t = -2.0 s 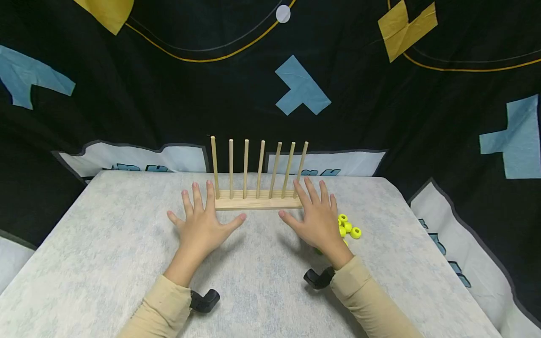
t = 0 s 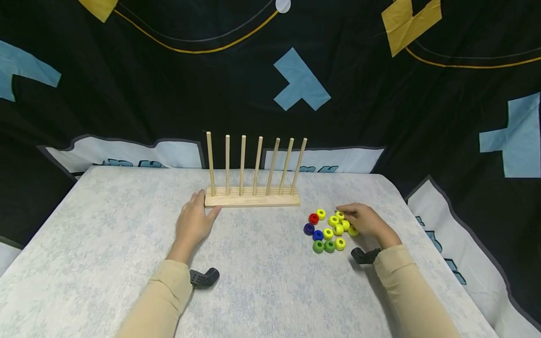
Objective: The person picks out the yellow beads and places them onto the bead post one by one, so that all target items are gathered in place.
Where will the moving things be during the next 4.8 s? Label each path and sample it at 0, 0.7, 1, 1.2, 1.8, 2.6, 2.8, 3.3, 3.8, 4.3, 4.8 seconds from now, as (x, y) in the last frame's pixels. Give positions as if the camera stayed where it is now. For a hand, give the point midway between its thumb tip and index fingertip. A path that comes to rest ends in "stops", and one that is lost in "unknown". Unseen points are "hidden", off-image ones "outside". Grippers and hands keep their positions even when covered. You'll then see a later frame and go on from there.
yellow bead: (339, 216) (340, 210) (333, 190) (326, 176) (313, 139) (305, 140) stops
right hand: (333, 211) (330, 206) (323, 188) (317, 175) (305, 139) (297, 139) stops

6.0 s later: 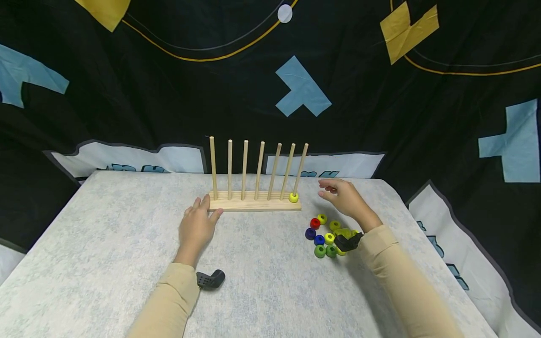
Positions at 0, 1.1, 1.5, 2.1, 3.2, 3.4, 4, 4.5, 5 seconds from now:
yellow bead: (322, 219) (323, 215) (323, 191) (316, 149) (307, 143) (307, 144) (294, 193) stops
right hand: (310, 188) (314, 212) (313, 190) (310, 150) (301, 143) (301, 143) (306, 151) (317, 183) (321, 219)

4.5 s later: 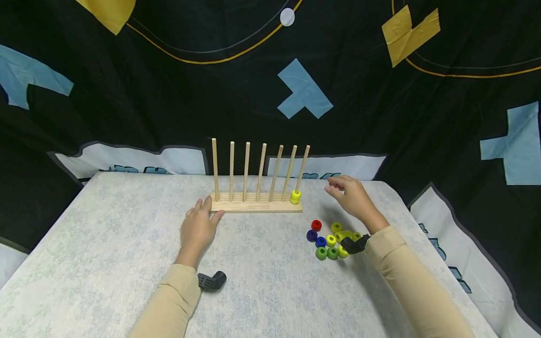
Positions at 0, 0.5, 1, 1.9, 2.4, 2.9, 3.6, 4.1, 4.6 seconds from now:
yellow bead: (336, 227) (336, 227) (336, 226) (333, 214) (326, 182) (317, 148) (309, 145) (297, 189) (297, 189)
right hand: (318, 185) (323, 221) (325, 226) (324, 211) (317, 180) (310, 148) (302, 145) (301, 146) (317, 165)

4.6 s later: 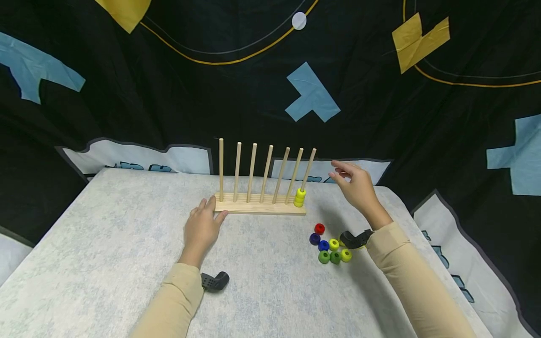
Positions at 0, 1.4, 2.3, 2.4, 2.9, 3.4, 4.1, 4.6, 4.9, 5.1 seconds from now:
yellow bead: hidden (360, 242) (360, 233) (360, 229) (350, 203) (332, 167) (320, 145) (313, 153) (303, 187) (303, 187)
right hand: (323, 168) (351, 236) (352, 230) (352, 226) (341, 201) (324, 167) (313, 146) (310, 148) (312, 151) (314, 156)

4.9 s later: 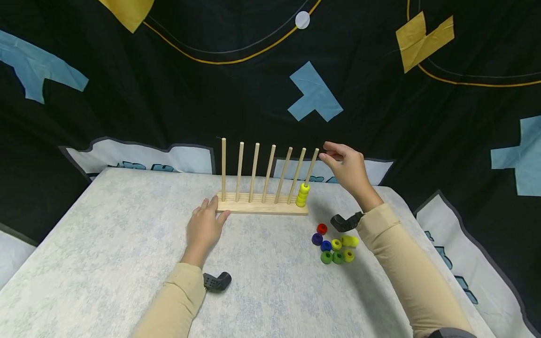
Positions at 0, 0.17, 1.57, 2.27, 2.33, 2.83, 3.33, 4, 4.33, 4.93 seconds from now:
yellow bead: (353, 241) (353, 241) (355, 241) (361, 240) (361, 239) (359, 237) (356, 215) (336, 160) (324, 145) (314, 182)
right hand: (314, 151) (317, 156) (345, 235) (352, 239) (352, 239) (349, 234) (345, 212) (327, 159) (316, 145) (311, 149)

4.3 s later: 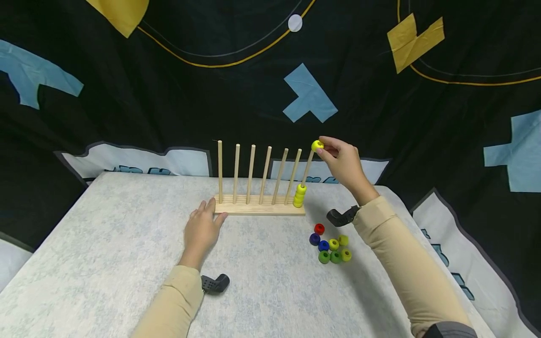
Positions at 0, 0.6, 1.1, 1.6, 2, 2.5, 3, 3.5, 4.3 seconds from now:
yellow bead: (317, 146) (307, 182) stops
yellow bead: (343, 240) (343, 240) (343, 240) (343, 240) (343, 240) (344, 240) (349, 242) (347, 236) (333, 167)
right hand: (311, 146) (306, 149) (314, 159) (330, 191) (330, 224) (335, 237) (341, 239) (338, 233) (324, 167)

